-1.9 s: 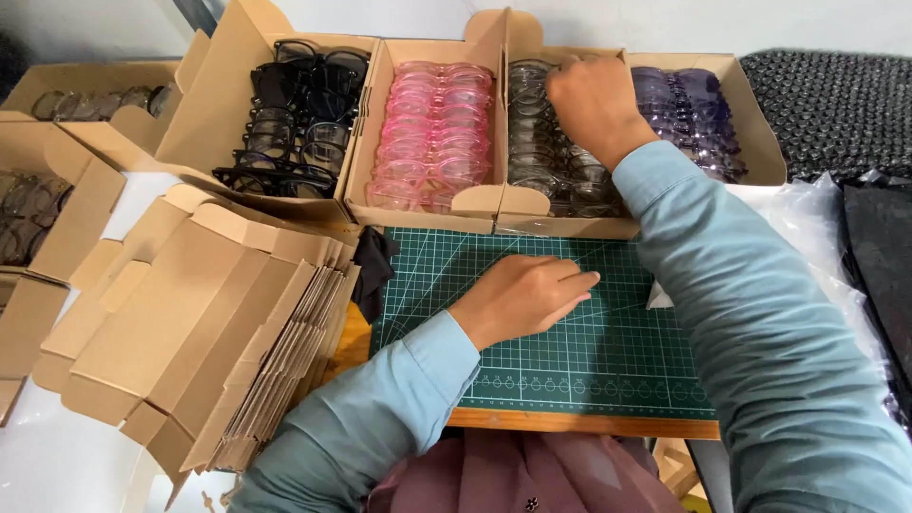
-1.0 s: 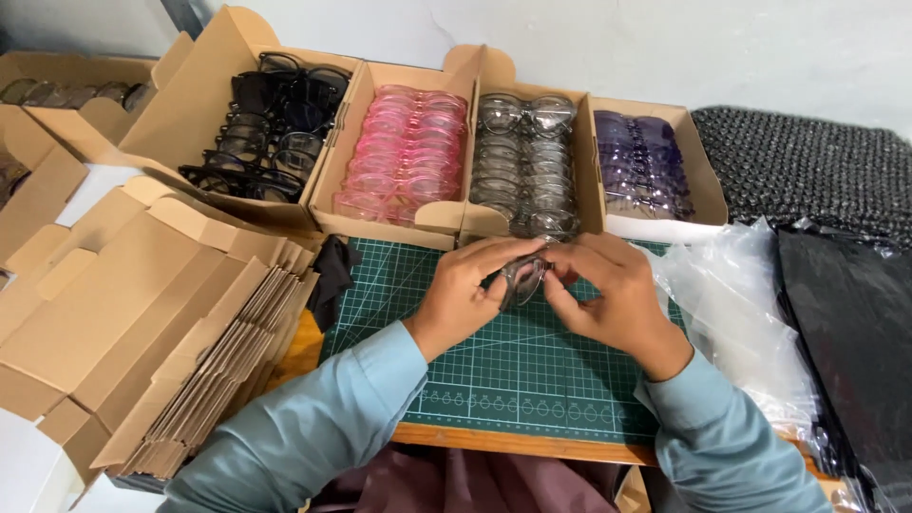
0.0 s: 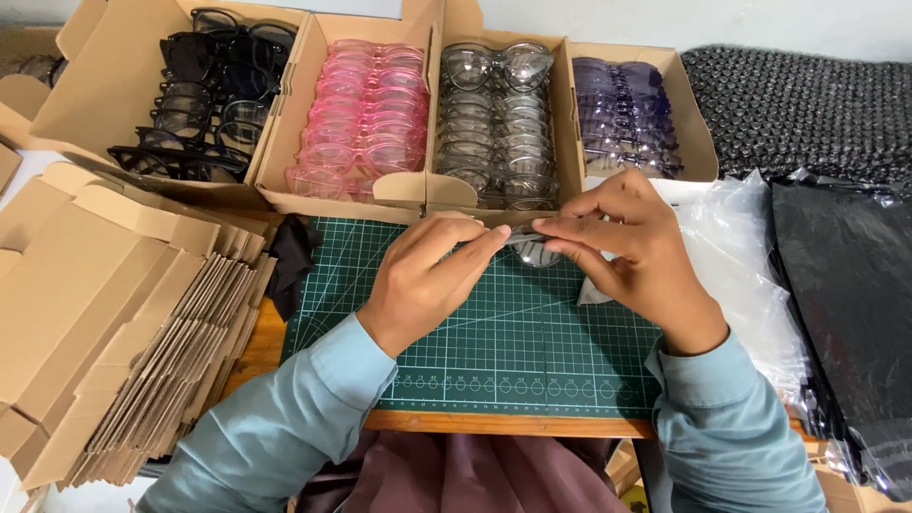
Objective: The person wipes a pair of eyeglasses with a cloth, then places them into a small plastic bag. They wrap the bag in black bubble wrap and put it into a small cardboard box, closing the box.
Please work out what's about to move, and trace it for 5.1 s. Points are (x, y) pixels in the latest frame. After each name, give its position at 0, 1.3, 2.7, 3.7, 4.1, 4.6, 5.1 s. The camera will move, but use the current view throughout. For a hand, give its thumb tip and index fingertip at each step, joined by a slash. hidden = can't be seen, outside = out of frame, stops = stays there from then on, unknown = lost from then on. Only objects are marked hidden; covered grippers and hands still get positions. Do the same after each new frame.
gray translucent eyeglasses: (519, 239) (517, 221) (524, 206) (548, 211) (545, 210) (543, 211) (535, 212)
left hand: (485, 237)/(510, 233) (484, 231)/(508, 229) (428, 208)/(436, 198) (465, 229)/(473, 230) (458, 220)/(463, 220) stops
right hand: (545, 232)/(539, 221) (612, 246)/(620, 251) (637, 217)/(642, 225) (641, 228)/(654, 237) (661, 219)/(673, 232) (641, 223)/(657, 231) (635, 223)/(647, 233)

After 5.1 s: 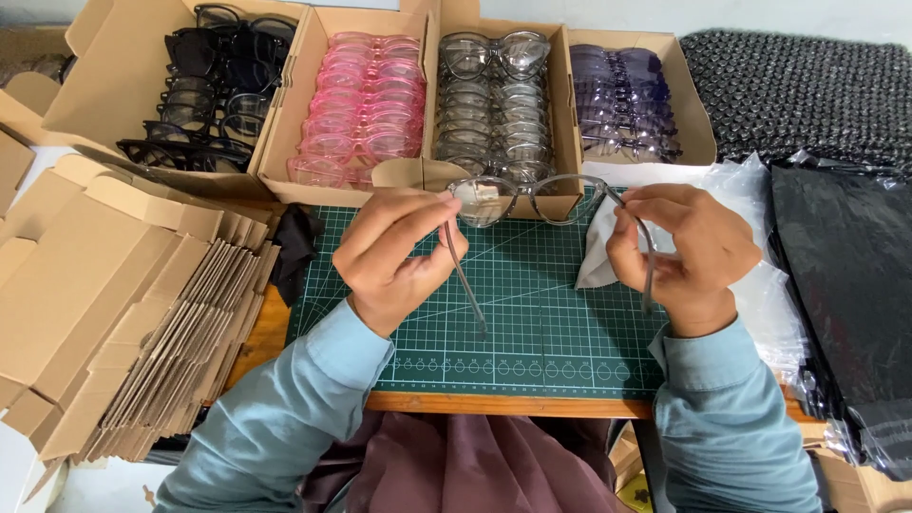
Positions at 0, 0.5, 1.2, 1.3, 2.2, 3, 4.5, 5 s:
gray translucent eyeglasses: (524, 191) (528, 206) (550, 234) (550, 232) (545, 234) (536, 233) (512, 195) (528, 191)
left hand: (449, 206)/(456, 203) (450, 200)/(458, 189) (449, 193)/(457, 166) (449, 192)/(456, 165) (467, 213)/(473, 198) (452, 199)/(458, 191) (445, 199)/(439, 190) (446, 221)/(444, 225)
right hand: (623, 202)/(635, 210) (635, 190)/(636, 194) (619, 190)/(612, 185) (616, 191)/(609, 185) (642, 173)/(635, 167) (819, 280)/(816, 262) (662, 223)/(657, 217) (682, 214)/(669, 213)

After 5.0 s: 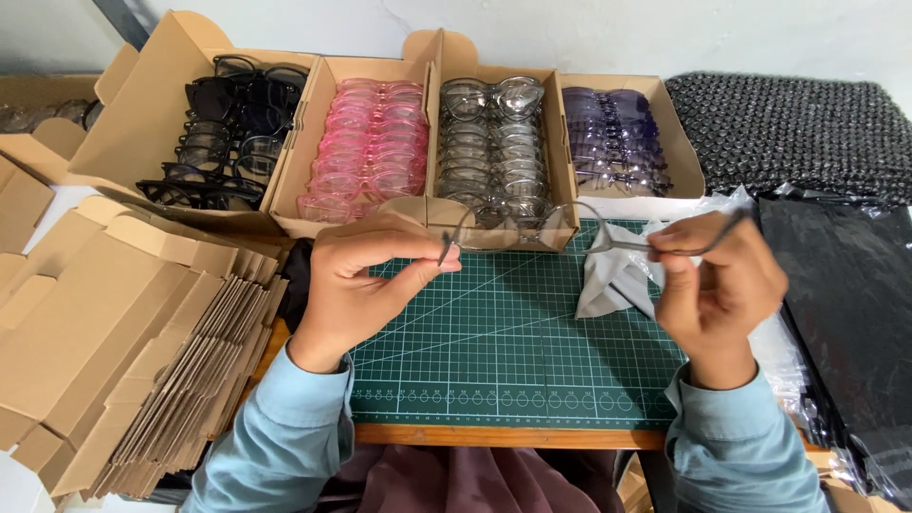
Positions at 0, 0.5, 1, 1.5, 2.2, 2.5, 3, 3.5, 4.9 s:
gray translucent eyeglasses: (529, 228) (520, 239) (515, 264) (511, 273) (545, 339) (557, 295) (561, 307) (526, 260) (549, 246)
left hand: (453, 257)/(451, 261) (456, 253)/(454, 248) (447, 259)/(438, 250) (448, 261)/(445, 245) (447, 247)/(467, 216) (450, 239)/(464, 210) (455, 245)/(466, 205) (506, 299)/(495, 300) (480, 254)/(482, 237)
right hand: (674, 248)/(662, 246) (655, 243)/(649, 250) (651, 250)/(647, 257) (624, 257)/(619, 259) (612, 235)/(592, 225) (635, 228)/(601, 201) (645, 227)/(613, 191) (604, 245)/(614, 223) (640, 217)/(647, 233)

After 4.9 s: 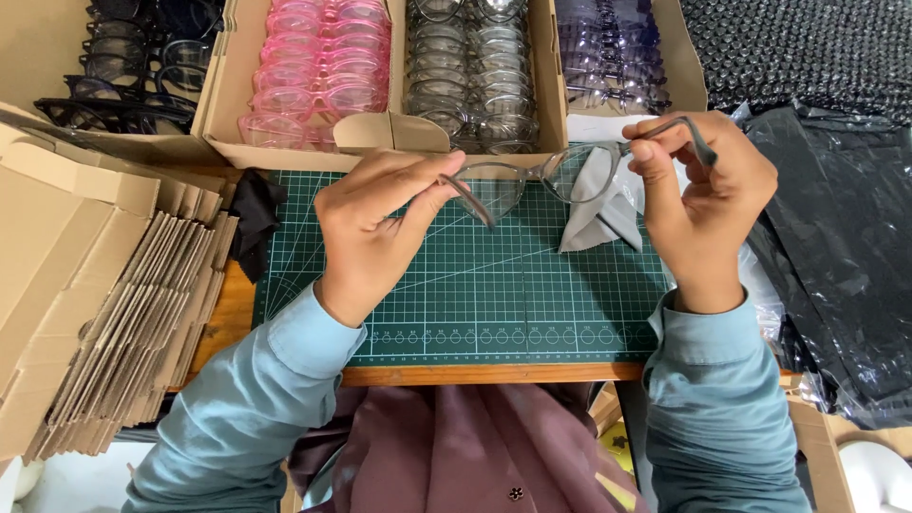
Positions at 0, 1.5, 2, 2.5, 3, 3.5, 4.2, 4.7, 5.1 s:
gray translucent eyeglasses: (534, 171) (494, 150) (501, 153) (500, 161) (499, 164) (528, 154) (553, 170) (549, 171) (539, 169)
light gray cleaning cloth: (603, 202) (619, 208) (598, 177) (621, 172) (592, 192) (573, 166) (605, 162) (591, 168) (583, 169)
left hand: (454, 182)/(455, 160) (403, 157)/(411, 145) (406, 158)/(418, 150) (411, 162)/(420, 150) (408, 158)/(420, 151) (447, 185)/(451, 175) (472, 212)/(495, 210) (473, 212)/(493, 206) (467, 202)/(484, 199)
right hand: (641, 135)/(647, 154) (645, 202)/(620, 178) (632, 130)/(623, 132) (651, 146)/(642, 141) (640, 131)/(605, 151) (615, 175)/(599, 159) (603, 151)/(681, 177) (615, 150)/(627, 116) (603, 152)/(653, 88)

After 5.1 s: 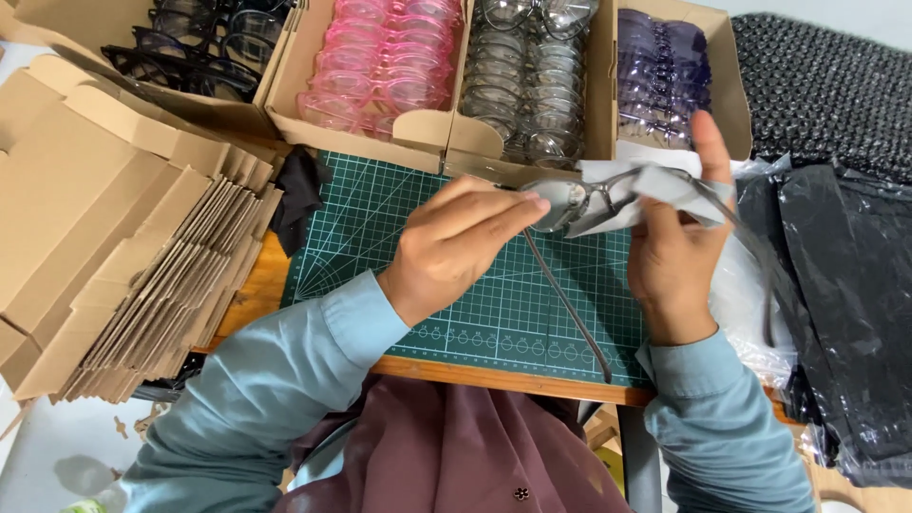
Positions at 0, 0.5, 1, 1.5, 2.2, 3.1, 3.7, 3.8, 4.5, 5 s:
light gray cleaning cloth: (634, 195) (643, 198) (645, 199) (654, 203) (661, 199) (671, 195) (634, 212) (653, 197) (634, 200) (621, 205)
right hand: (648, 180)/(709, 127) (638, 181)/(712, 126) (637, 176)/(723, 118) (638, 179)/(743, 117) (664, 169)/(767, 122) (669, 176)/(764, 116) (617, 201)/(685, 139) (651, 180)/(718, 133) (616, 193)/(681, 131) (605, 203)/(660, 136)

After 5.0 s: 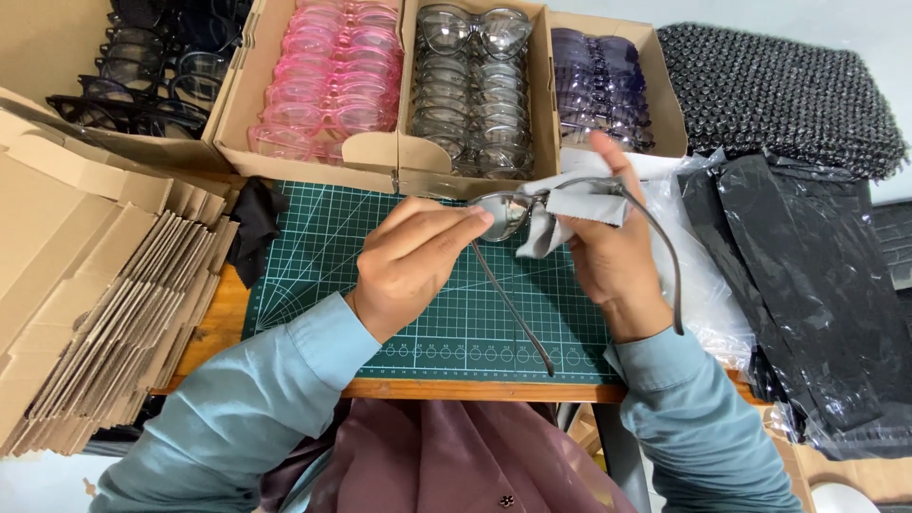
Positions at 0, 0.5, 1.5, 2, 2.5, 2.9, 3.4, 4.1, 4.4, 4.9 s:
gray translucent eyeglasses: (536, 198) (531, 195) (546, 188) (544, 190) (515, 156) (547, 163) (554, 182) stops
light gray cleaning cloth: (570, 208) (565, 205) (597, 190) (606, 189) (529, 223) (533, 216) (531, 216) (550, 207) stops
left hand: (473, 219)/(492, 220) (472, 216)/(488, 215) (472, 221)/(490, 222) (476, 223)/(490, 226) (462, 210)/(465, 205) (492, 240)/(512, 242) (504, 249)/(523, 248) (503, 235)/(519, 241) (502, 240)/(517, 243) (499, 255)/(512, 241)
right hand: (554, 208)/(598, 141) (553, 204)/(592, 141) (586, 182)/(616, 132) (610, 177)/(635, 135) (549, 262)/(533, 164) (526, 235)/(568, 150) (501, 231)/(578, 136) (515, 215)/(611, 137) (542, 206)/(637, 141) (542, 193)/(657, 135)

